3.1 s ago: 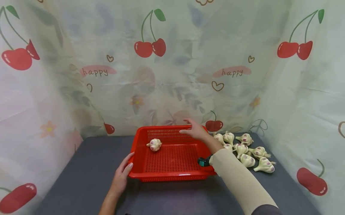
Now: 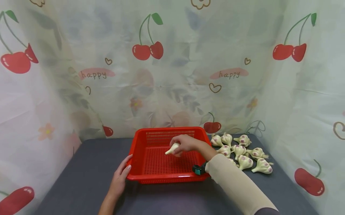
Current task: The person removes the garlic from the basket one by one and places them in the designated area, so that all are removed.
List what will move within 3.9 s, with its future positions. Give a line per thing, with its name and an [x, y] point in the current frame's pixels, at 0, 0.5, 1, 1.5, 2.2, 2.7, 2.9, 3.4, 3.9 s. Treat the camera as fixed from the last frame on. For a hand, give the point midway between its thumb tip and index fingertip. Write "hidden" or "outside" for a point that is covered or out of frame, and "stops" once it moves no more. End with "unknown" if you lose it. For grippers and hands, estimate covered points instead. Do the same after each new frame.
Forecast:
white garlic bulb: [176, 148] [185, 143] [198, 142] [214, 140] [232, 154] [233, 169] [233, 174] [231, 179] [233, 181]
right hand: [172, 149] [180, 143] [193, 142] [206, 139] [226, 151] [226, 166] [226, 170] [224, 175] [228, 176]

